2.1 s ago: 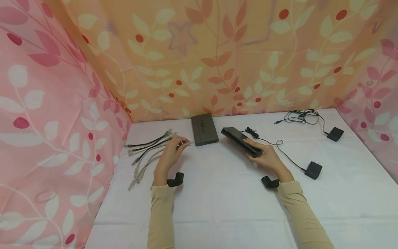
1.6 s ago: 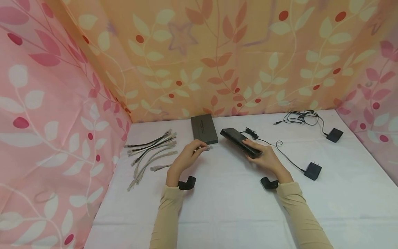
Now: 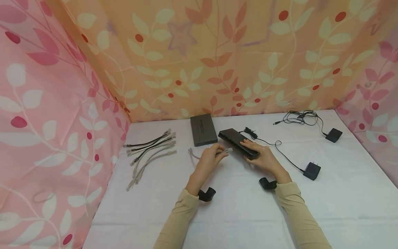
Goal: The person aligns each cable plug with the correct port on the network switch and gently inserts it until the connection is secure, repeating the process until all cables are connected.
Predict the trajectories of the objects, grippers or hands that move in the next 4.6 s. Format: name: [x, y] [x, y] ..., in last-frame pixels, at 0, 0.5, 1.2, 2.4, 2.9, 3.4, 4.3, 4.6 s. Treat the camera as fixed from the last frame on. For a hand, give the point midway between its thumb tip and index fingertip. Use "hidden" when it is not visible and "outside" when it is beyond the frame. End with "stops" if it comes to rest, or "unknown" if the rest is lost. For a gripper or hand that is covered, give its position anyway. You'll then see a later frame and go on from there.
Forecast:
short gray ethernet cable: [202, 159] [208, 160] [211, 164] [210, 166] [208, 166] [210, 164] [210, 164] [219, 163]
left hand: [226, 153] [234, 157] [237, 161] [236, 162] [233, 161] [236, 161] [237, 161] [232, 156]
right hand: [243, 151] [242, 151] [240, 151] [234, 154] [233, 153] [233, 154] [232, 154] [236, 153]

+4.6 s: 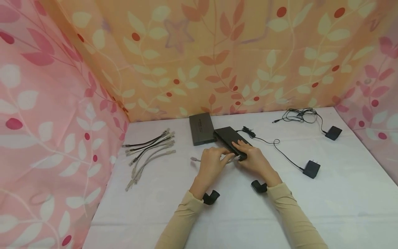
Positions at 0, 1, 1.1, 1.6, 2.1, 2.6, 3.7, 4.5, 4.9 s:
long gray ethernet cable: [147, 161] [147, 161] [147, 161] [146, 162] [148, 161] [152, 159] [176, 161] [193, 166] [206, 169]
left hand: [231, 155] [171, 150] [171, 151] [170, 152] [172, 149] [178, 145] [205, 147] [223, 156] [227, 158]

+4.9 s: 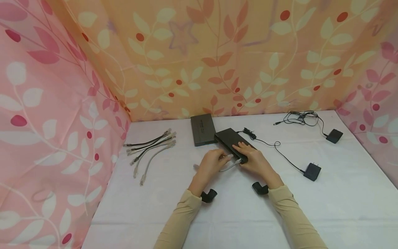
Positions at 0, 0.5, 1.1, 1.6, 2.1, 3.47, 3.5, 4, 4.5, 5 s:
left hand: [229, 159] [230, 160] [231, 157] [232, 156] [233, 155] [220, 148] [218, 147] [216, 147] [217, 143] [217, 143]

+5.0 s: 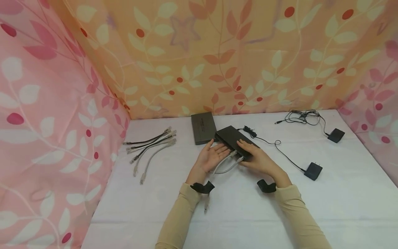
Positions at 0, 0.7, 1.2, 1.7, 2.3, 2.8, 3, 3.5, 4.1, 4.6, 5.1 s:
gray ethernet cable: [151, 157] [151, 157] [151, 157] [151, 157] [151, 157] [152, 157] [152, 156] [157, 160] [168, 155] [172, 150] [177, 158]
right hand: [238, 153] [252, 157] [247, 147] [245, 148] [244, 149] [247, 147] stops

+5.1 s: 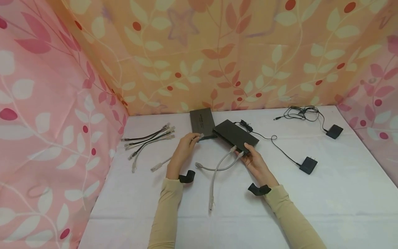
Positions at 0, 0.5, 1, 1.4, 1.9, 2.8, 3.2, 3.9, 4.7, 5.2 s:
gray ethernet cable: [175, 155] [183, 156] [188, 156] [195, 159] [198, 161] [200, 163] stops
left hand: [199, 138] [212, 145] [216, 149] [220, 149] [222, 148] [224, 151] [224, 150] [221, 148] [185, 136] [176, 136]

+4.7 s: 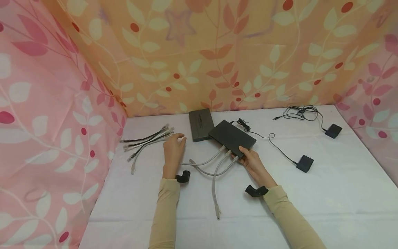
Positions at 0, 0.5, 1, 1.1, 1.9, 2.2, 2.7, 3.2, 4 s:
gray ethernet cable: [144, 147] [144, 147] [143, 148] [144, 148] [151, 154] [149, 155] [149, 153] [162, 153] [174, 156]
left hand: [184, 137] [175, 137] [171, 140] [171, 141] [172, 139] [170, 136] [172, 133] [186, 136] [202, 141]

